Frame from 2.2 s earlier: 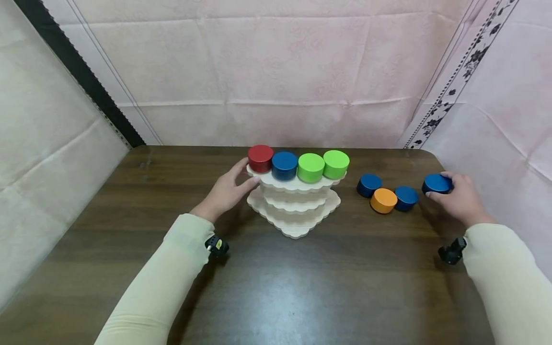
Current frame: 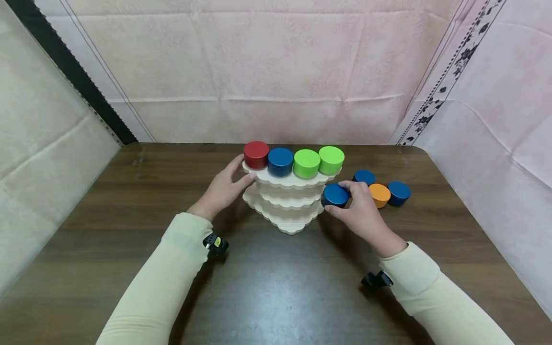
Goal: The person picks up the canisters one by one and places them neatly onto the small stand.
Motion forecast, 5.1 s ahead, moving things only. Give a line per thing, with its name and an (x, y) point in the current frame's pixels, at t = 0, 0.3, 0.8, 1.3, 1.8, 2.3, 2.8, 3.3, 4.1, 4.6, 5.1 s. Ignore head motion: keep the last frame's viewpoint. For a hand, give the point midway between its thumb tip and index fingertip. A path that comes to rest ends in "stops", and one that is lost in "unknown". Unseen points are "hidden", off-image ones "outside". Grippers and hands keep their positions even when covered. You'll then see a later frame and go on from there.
blue round canister: (335, 197) (333, 197) (331, 196) (329, 196) (327, 196) (323, 196) (321, 196) (319, 195) (316, 193) stops
right hand: (331, 196) (330, 195) (327, 195) (325, 193) (323, 193) (319, 192) (319, 193) (318, 192) (314, 191) (316, 194) (330, 193)

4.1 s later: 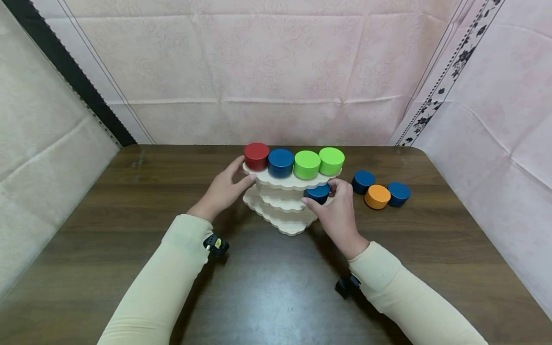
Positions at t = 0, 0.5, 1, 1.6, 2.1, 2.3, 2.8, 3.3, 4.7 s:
right hand: (314, 192) (317, 195) (330, 194) (364, 189) (393, 183) (396, 184) (395, 187) (396, 191) (393, 183)

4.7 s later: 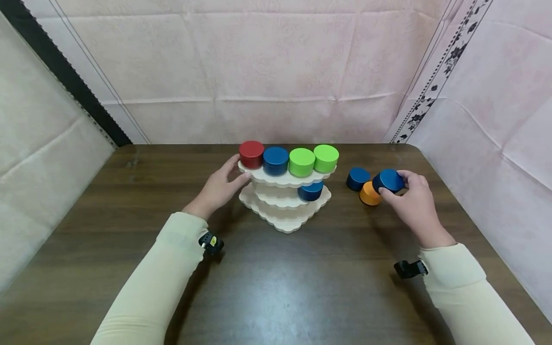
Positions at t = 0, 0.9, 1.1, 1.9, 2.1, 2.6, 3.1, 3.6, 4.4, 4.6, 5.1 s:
blue round canister: (388, 183) (334, 193) (327, 193) (292, 208) (285, 206) (280, 202) (274, 196) (274, 193) stops
right hand: (387, 179) (333, 191) (325, 193) (289, 207) (284, 205) (277, 202) (275, 199) (273, 197) (276, 198) (284, 197) (311, 194)

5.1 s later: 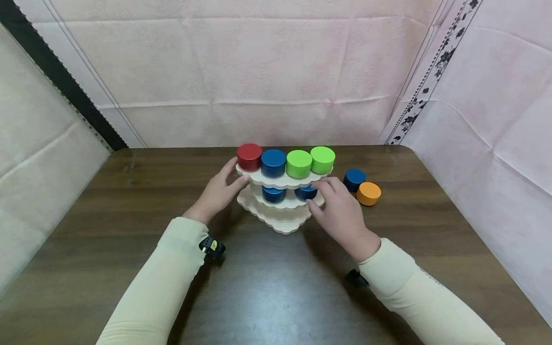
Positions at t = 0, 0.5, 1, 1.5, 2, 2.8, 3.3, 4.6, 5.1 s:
orange round canister: (368, 194) (368, 194) (368, 194) (368, 192) (369, 192) (367, 194) (344, 202) (310, 219) (305, 218)
right hand: (308, 194) (340, 190) (360, 189) (369, 190) (368, 191) (365, 194) (342, 202) (308, 221) (302, 218)

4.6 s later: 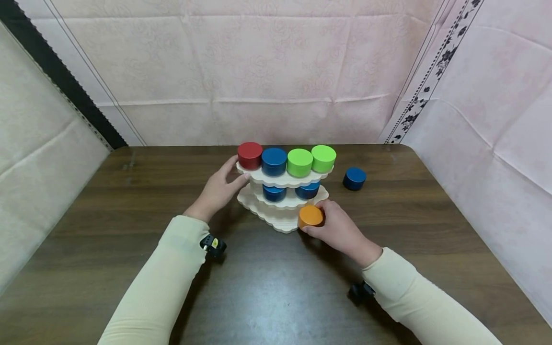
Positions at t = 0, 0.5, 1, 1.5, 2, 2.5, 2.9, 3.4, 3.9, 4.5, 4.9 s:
right hand: (308, 220) (303, 217) (303, 214) (299, 214) (306, 211) (325, 205) (339, 194) (350, 180) (355, 177) stops

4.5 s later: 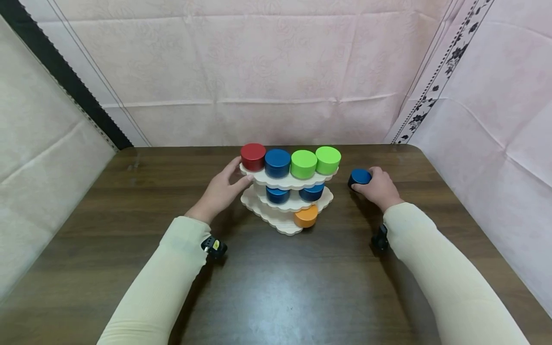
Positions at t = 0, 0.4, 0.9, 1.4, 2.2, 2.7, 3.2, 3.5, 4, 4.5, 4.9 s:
blue round canister: (360, 179) (360, 180) (360, 181) (358, 182) (350, 198) (337, 211) (312, 223) (300, 225) (288, 228) (286, 228) (282, 228)
right hand: (360, 177) (360, 178) (360, 180) (358, 181) (350, 199) (336, 212) (310, 224) (298, 226) (287, 229) (284, 229) (282, 229)

